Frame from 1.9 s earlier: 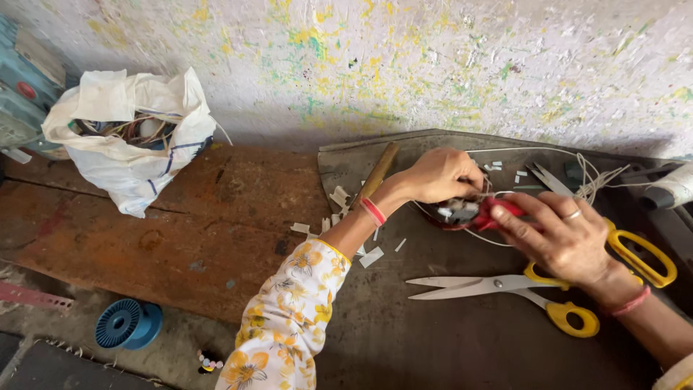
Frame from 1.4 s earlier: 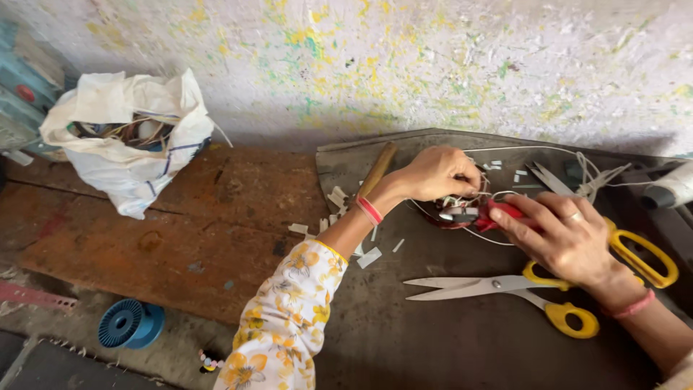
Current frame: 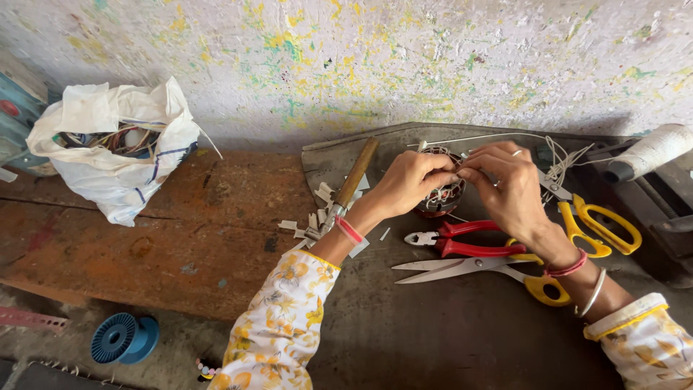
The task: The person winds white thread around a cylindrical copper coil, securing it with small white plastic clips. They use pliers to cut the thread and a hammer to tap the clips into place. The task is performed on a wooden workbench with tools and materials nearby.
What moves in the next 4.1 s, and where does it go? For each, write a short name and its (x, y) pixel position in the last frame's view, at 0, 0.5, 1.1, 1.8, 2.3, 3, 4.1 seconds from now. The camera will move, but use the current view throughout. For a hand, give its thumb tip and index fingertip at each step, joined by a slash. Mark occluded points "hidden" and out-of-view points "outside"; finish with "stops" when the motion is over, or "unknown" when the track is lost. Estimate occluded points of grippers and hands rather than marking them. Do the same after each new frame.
cylindrical copper coil: (439, 186) (436, 176) (437, 173) (437, 175) (440, 174) (437, 175) (432, 172)
left hand: (455, 180)/(452, 173) (432, 196)/(433, 181) (441, 203)/(437, 182) (436, 198)/(441, 173) (452, 207)/(446, 122) (451, 199)/(449, 144) (436, 175)/(439, 172)
right hand: (464, 173)/(467, 167) (462, 168)/(459, 168) (461, 167)/(459, 167) (461, 166)/(462, 170) (460, 166)/(461, 168) (459, 167)/(462, 171) (458, 269)/(451, 209)

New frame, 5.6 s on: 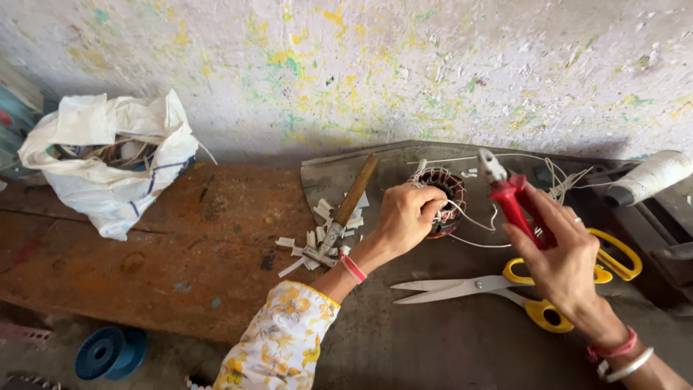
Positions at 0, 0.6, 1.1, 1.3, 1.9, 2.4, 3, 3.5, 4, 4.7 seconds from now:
red-handled pliers: (508, 194) (481, 192) (453, 180) (452, 182) (488, 169) (510, 183) (526, 212) (544, 230) stops
white binding thread: (467, 216) (464, 216) (471, 220) (466, 220) (466, 223) (468, 220) (468, 220) (458, 213) (445, 209) (446, 207)
right hand: (508, 230)/(531, 186) (490, 214)/(497, 179) (470, 194)/(471, 163) (463, 204)/(456, 168) (490, 187)/(497, 151) (513, 209)/(528, 170) (524, 233)/(539, 205) (462, 232)/(468, 215) (449, 225)/(446, 214) (456, 223)/(452, 211)

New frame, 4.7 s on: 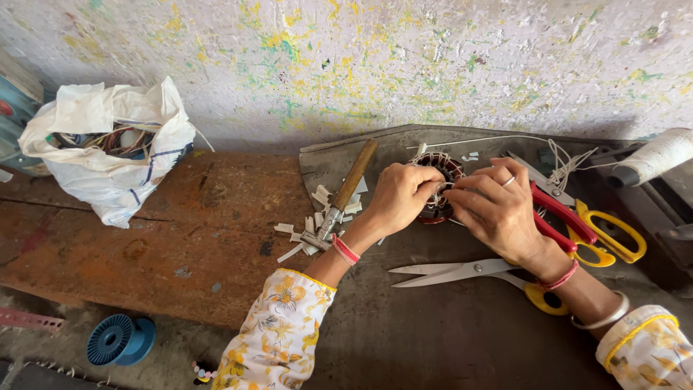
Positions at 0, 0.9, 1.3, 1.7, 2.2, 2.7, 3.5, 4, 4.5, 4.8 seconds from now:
white binding thread: (443, 188) (439, 186) (450, 187) (442, 187) (439, 194) (442, 188) (464, 200) (468, 194) (472, 183) (472, 185)
right hand: (453, 205)/(450, 192) (451, 205)/(437, 192) (465, 195)/(462, 184) (439, 213)/(430, 205) (437, 215)/(435, 195) (443, 200)/(450, 192) (506, 179)/(496, 169) (486, 207)/(490, 197) (528, 174)/(507, 176) (527, 177)/(509, 172)

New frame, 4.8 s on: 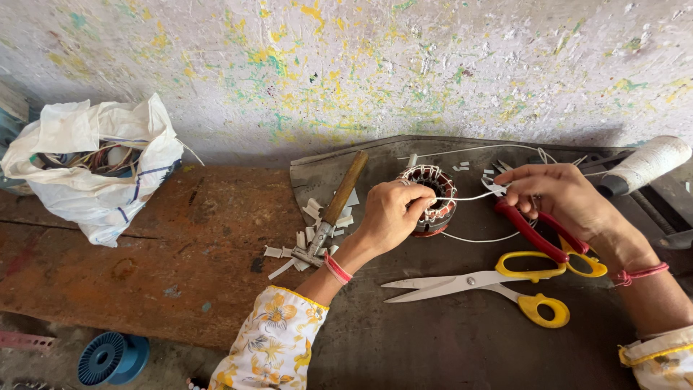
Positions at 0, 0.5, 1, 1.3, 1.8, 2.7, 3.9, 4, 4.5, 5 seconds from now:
white binding thread: (463, 198) (461, 212) (450, 212) (449, 207) (449, 206) (451, 215) (438, 203) stops
right hand: (518, 190)/(500, 184) (495, 202)/(488, 194) (468, 212)/(469, 210) (473, 202)/(470, 196) (469, 207)/(470, 198) (466, 226)/(484, 223) (441, 224)/(442, 216) (440, 225)/(441, 218) (437, 225)/(440, 218) (432, 225)/(442, 215)

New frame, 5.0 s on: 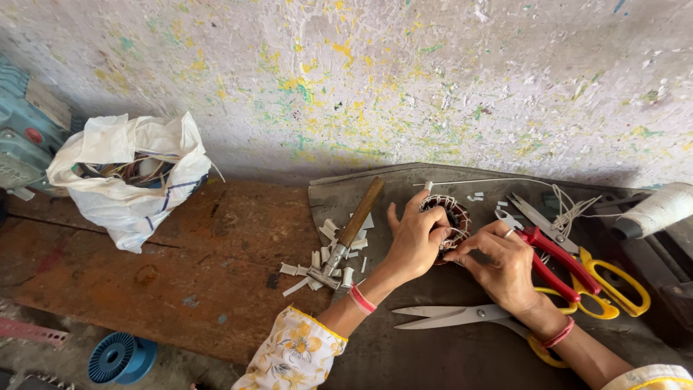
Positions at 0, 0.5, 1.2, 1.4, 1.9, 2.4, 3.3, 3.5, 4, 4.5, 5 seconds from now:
right hand: (452, 256)/(463, 248) (469, 249)/(464, 237) (455, 237)/(457, 225) (455, 235)/(457, 225) (460, 233)/(461, 224) (465, 233)/(460, 223) (463, 254)/(469, 235) (464, 253)/(469, 235) (470, 234)/(473, 231) (468, 245)/(471, 238) (510, 206)/(503, 208)

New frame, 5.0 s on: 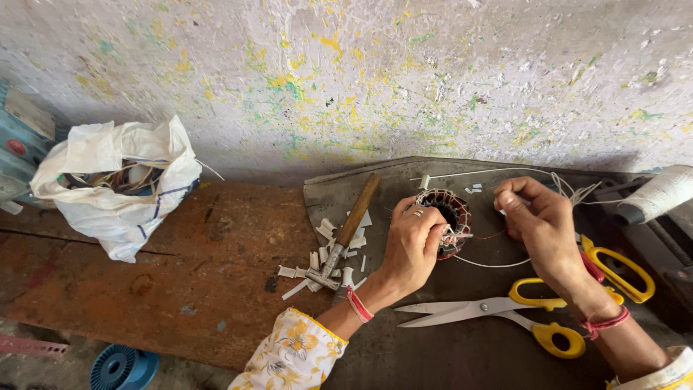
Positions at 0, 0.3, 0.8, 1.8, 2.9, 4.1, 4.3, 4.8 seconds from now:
white binding thread: (459, 235) (451, 240) (452, 235) (450, 256) stops
right hand: (505, 197)/(498, 200) (456, 244)/(469, 236) (463, 235)/(466, 226) (452, 249)/(468, 229) (449, 260)/(457, 253) (460, 248)/(466, 240) (460, 256)/(460, 245) (459, 263)/(453, 252)

